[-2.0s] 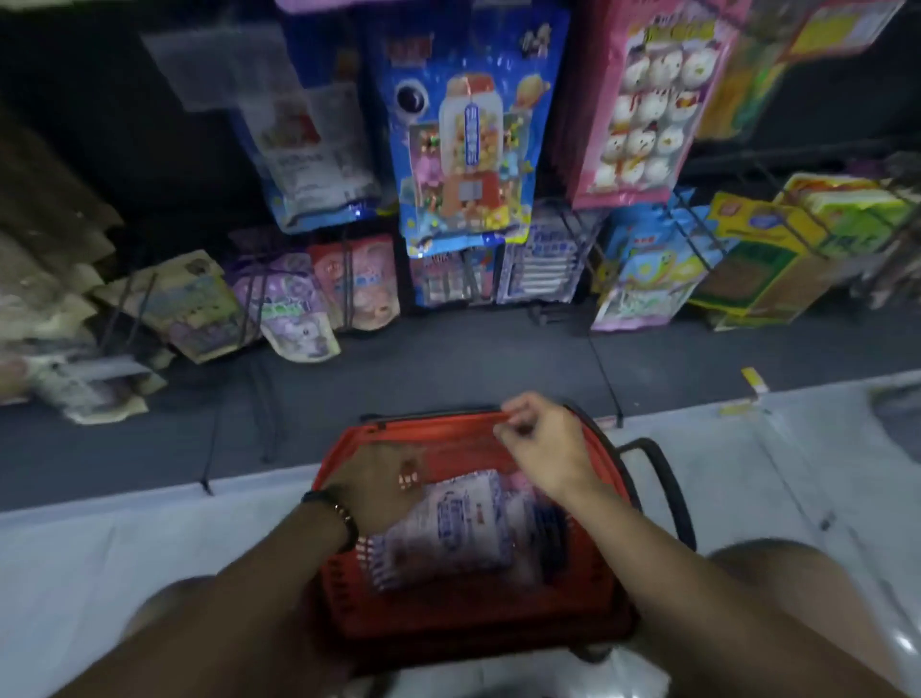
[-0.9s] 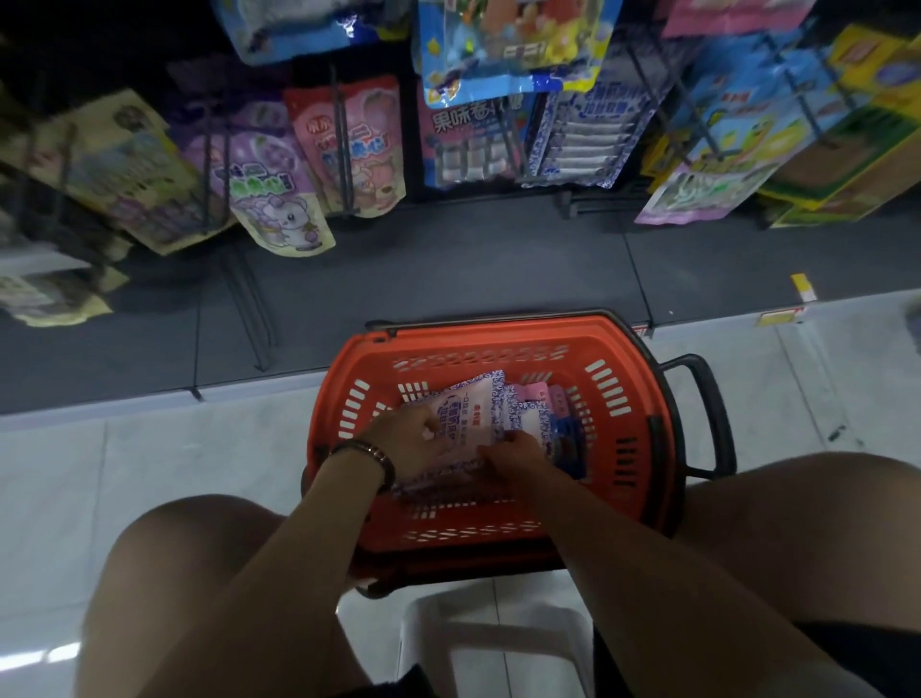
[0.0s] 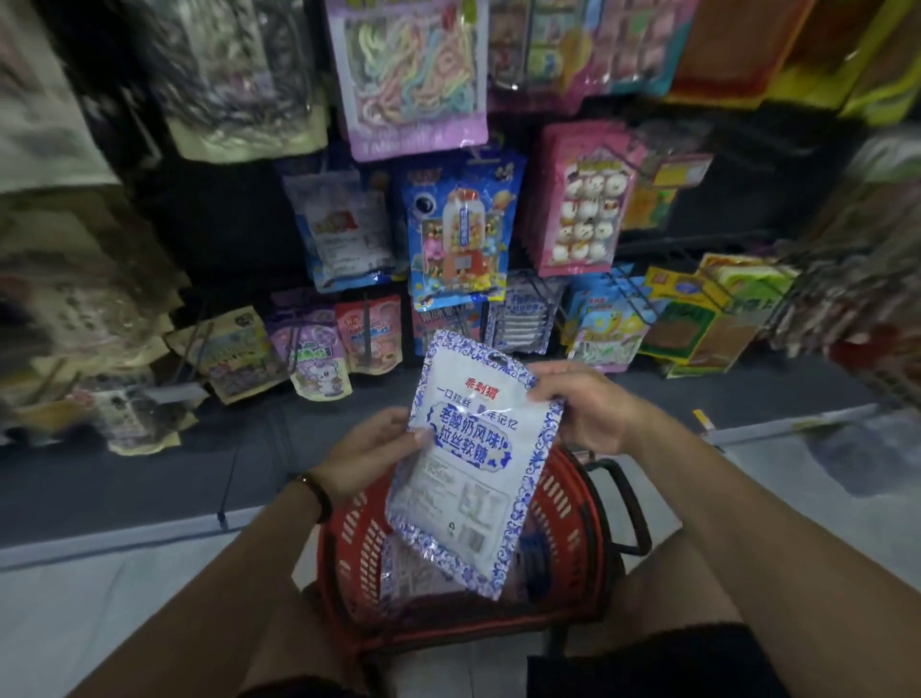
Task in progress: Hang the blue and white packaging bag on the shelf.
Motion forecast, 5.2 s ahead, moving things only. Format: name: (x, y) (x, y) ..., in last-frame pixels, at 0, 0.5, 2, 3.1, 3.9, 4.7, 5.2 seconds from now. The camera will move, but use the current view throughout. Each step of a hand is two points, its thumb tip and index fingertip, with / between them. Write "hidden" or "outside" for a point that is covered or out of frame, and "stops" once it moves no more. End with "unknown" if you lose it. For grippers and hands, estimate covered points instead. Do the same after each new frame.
blue and white candy bag: (472, 463) (467, 402) (521, 360) (559, 362) (534, 332) stops
blue and white candy bag: (420, 579) (420, 579) (420, 579) (420, 579) (420, 579) (420, 579) (442, 566)
left hand: (433, 430)/(426, 424) (431, 390)/(429, 372) (487, 342)/(477, 367) (537, 330)/(542, 339) (517, 297)/(507, 304) (444, 503)/(451, 499) (432, 511)/(432, 512)
right hand: (528, 402)/(498, 392) (515, 386)/(498, 381) (581, 335)/(597, 359) (590, 332)/(616, 322) (550, 356)/(562, 345) (490, 465)/(493, 472) (475, 558)/(485, 554)

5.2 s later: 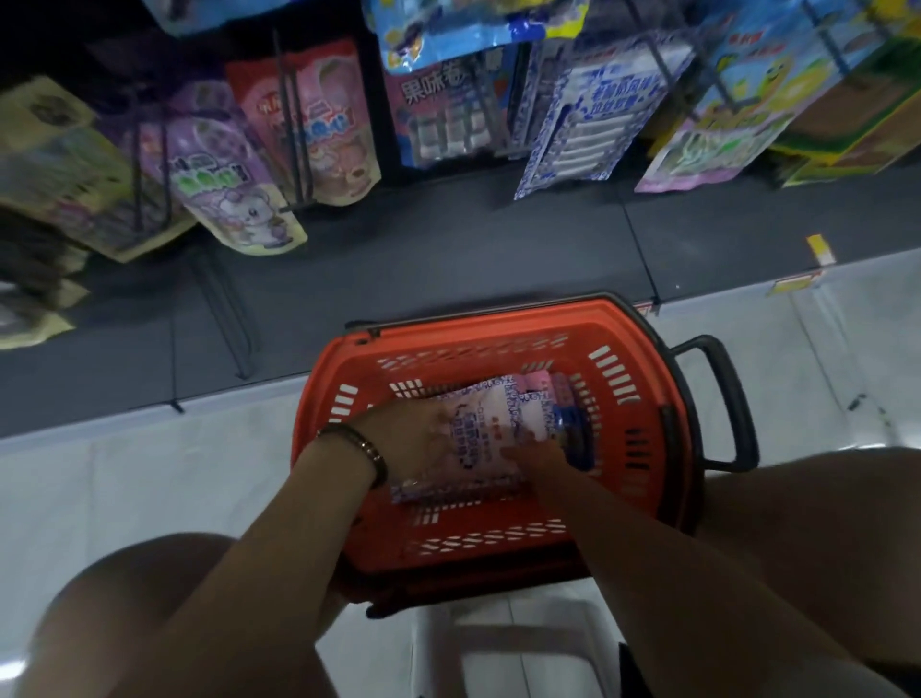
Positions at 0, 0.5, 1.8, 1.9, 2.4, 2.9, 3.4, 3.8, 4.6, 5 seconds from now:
blue and white candy bag: (460, 440) (470, 433) (530, 275) (508, 296) (521, 315) (581, 221) (620, 214) (617, 206) (608, 152) (600, 135)
left hand: (450, 437)/(450, 431) (431, 412)/(434, 400) (817, 561)/(610, 348) (695, 444)/(578, 338) (543, 384)/(508, 318) (625, 210)/(558, 251) (639, 180)/(645, 184) (645, 135)/(628, 174) (623, 87)/(610, 132) (612, 87)/(574, 109)
right hand: (504, 459)/(516, 448) (516, 425)/(510, 427) (644, 436)/(639, 342) (594, 476)/(592, 426) (746, 259)/(773, 254) (728, 204)/(780, 216) (773, 156)/(767, 143) (715, 163)/(757, 126) (668, 186)/(673, 165) (653, 211)/(641, 207)

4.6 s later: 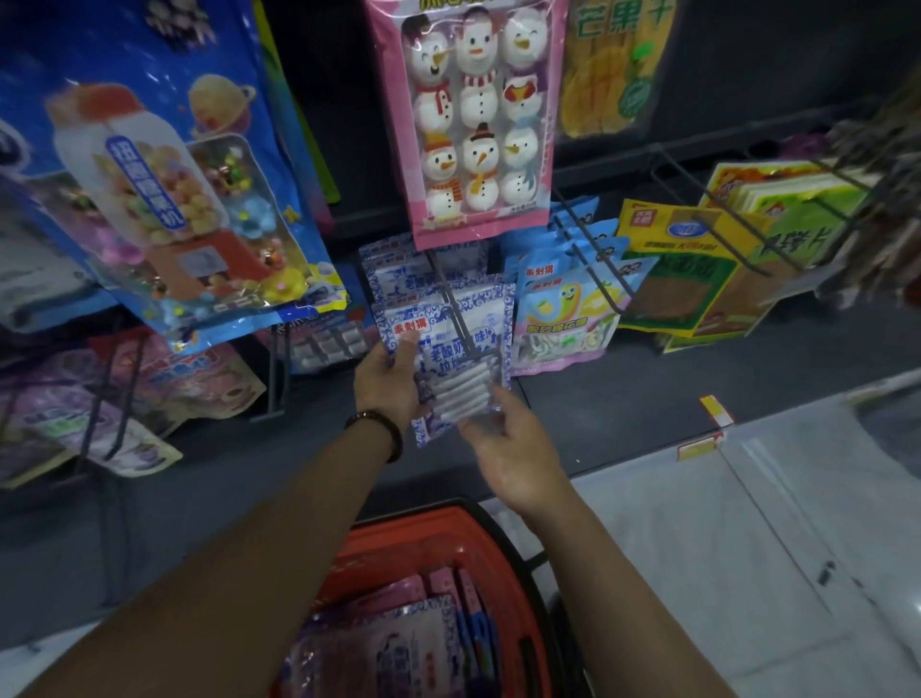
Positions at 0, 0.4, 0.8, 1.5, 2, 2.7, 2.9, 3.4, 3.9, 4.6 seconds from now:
blue and white candy bag: (452, 360) (447, 345) stops
blue and white candy bag: (381, 655) (381, 655) (381, 655) (386, 677) (365, 668) (304, 695) (256, 677) (234, 624) (156, 644) (341, 503)
left hand: (415, 329)/(419, 360) (408, 329)/(393, 340) (326, 636)/(329, 635) (260, 688)/(264, 674) (267, 671)/(264, 671) outside outside outside outside (182, 557)/(92, 647)
right hand: (454, 414)/(484, 381) (450, 435)/(452, 425) (411, 558)/(405, 565) (430, 663)/(461, 653) (401, 683)/(402, 688) outside/(226, 697) outside/(219, 629) outside outside (397, 473)/(420, 488)

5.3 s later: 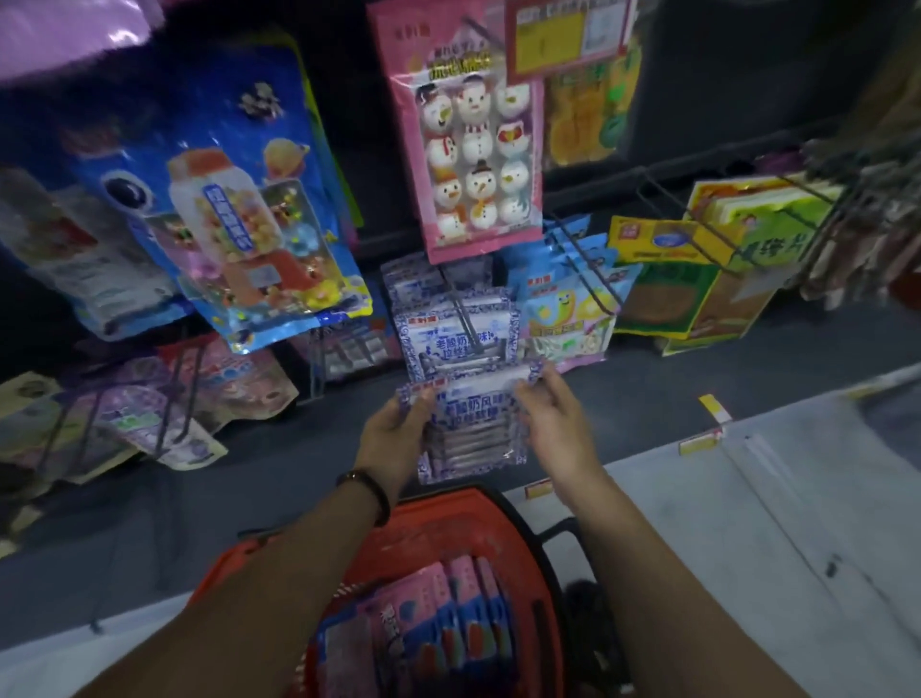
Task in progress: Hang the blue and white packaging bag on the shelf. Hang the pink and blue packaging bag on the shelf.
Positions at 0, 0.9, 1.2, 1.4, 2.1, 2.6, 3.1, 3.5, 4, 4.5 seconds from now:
blue and white candy bag: (472, 422) (473, 395) (461, 370) (464, 362) (462, 354) stops
pink and blue candy bag: (386, 636) (386, 636) (386, 636) (386, 636) (395, 641) (399, 645) (386, 635) (376, 608) (293, 573) (254, 550)
left hand: (430, 397)/(441, 410) (438, 353)/(444, 372) (429, 319)/(420, 348) (425, 337)/(416, 360) (310, 638)/(315, 639) (302, 604)/(297, 626) (294, 617)/(298, 611) (264, 649)/(278, 589) (90, 655)/(105, 596) outside
right hand: (508, 377)/(537, 356) (483, 400)/(525, 350) (466, 409)/(485, 376) (453, 429)/(468, 407) (410, 640)/(433, 646) (413, 674)/(440, 653) (384, 655)/(375, 656) (335, 642)/(333, 623) (198, 662)/(245, 586) (166, 626)/(159, 631)

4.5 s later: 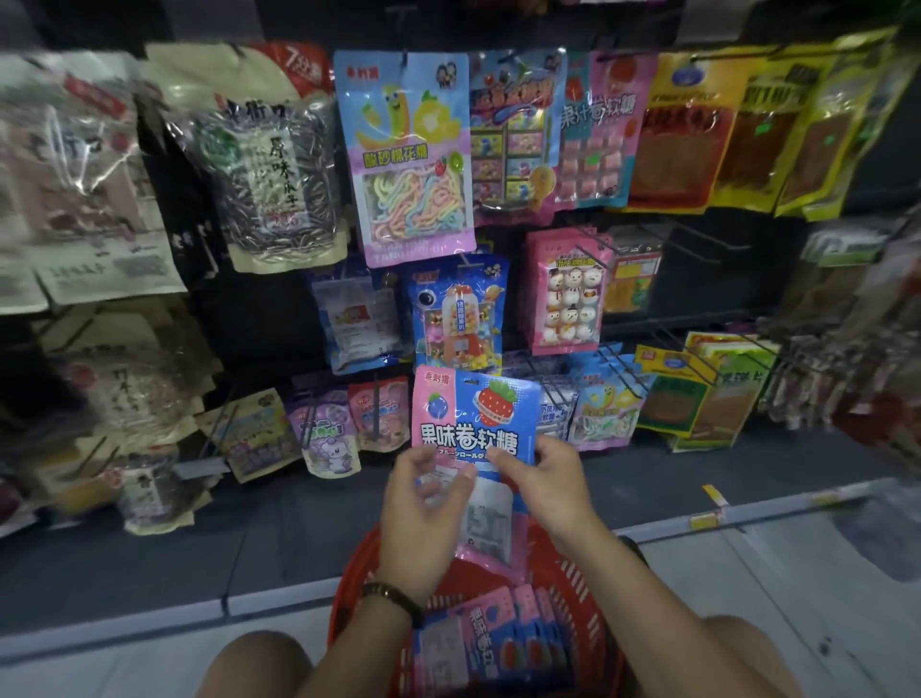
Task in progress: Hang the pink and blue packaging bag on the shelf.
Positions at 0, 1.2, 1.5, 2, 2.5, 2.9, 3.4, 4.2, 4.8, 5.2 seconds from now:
pink and blue candy bag: (473, 465) (473, 443) (472, 443) (465, 424) (460, 419) stops
pink and blue candy bag: (468, 643) (468, 643) (468, 643) (468, 643) (468, 643) (468, 643) (479, 639) (472, 633) (475, 551) (459, 525)
left hand: (467, 467)/(443, 451) (436, 440)/(446, 435) (447, 432)/(455, 442) (442, 416)/(448, 423) (434, 409)/(442, 414) (444, 413)/(428, 423) (459, 560)/(449, 564) (440, 579)/(434, 580) (440, 526)/(446, 511) (425, 502)/(426, 491)
right hand: (491, 450)/(491, 449) (510, 424)/(509, 429) (507, 436)/(503, 439) (496, 414)/(493, 417) (489, 400)/(487, 404) (503, 447)/(502, 441) (514, 637)/(523, 644) (492, 612)/(488, 606) (482, 481)/(491, 493) (494, 498)/(491, 498)

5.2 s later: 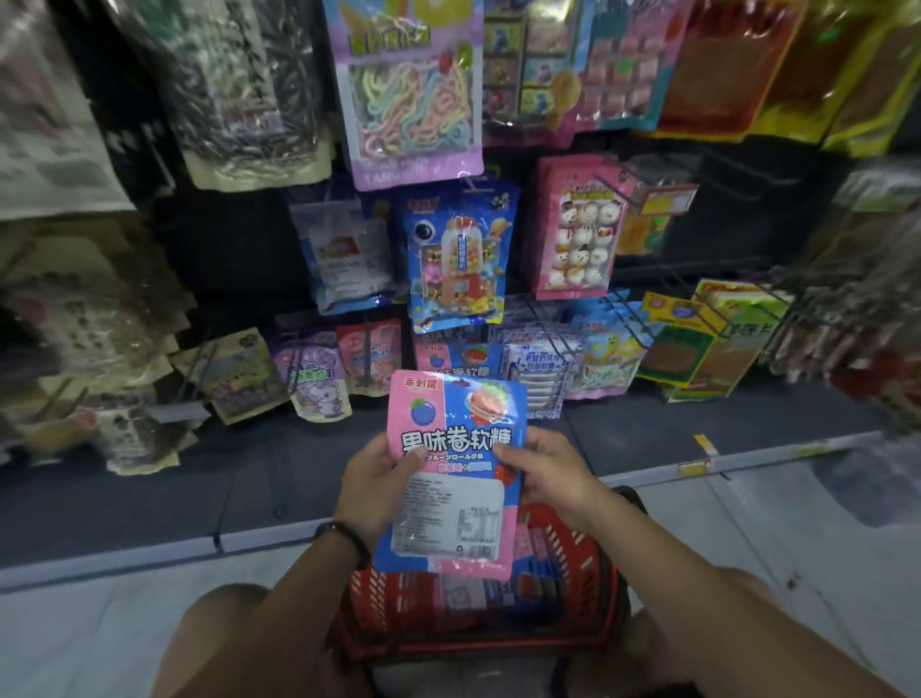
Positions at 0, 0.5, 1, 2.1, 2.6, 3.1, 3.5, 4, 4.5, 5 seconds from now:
pink and blue candy bag: (455, 474) (446, 414) (458, 434) (468, 399) (461, 383) stops
pink and blue candy bag: (492, 590) (492, 590) (492, 590) (492, 590) (492, 590) (492, 590) (492, 590) (487, 576) (481, 580) (488, 535)
left hand: (420, 454)/(422, 443) (470, 456)/(460, 428) (424, 404)/(433, 401) (440, 376)/(442, 389) (435, 365)/(431, 377) (434, 353)/(427, 366) (451, 462)/(451, 462) (447, 504)/(438, 505) (447, 501)/(436, 506) (449, 513)/(448, 483)
right hand: (495, 452)/(491, 451) (442, 439)/(444, 439) (512, 369)/(521, 389) (494, 373)/(499, 383) (488, 353)/(491, 364) (487, 345)/(500, 344) (509, 476)/(507, 480) (528, 579)/(531, 582) (509, 577)/(512, 569) (511, 515)/(498, 510)

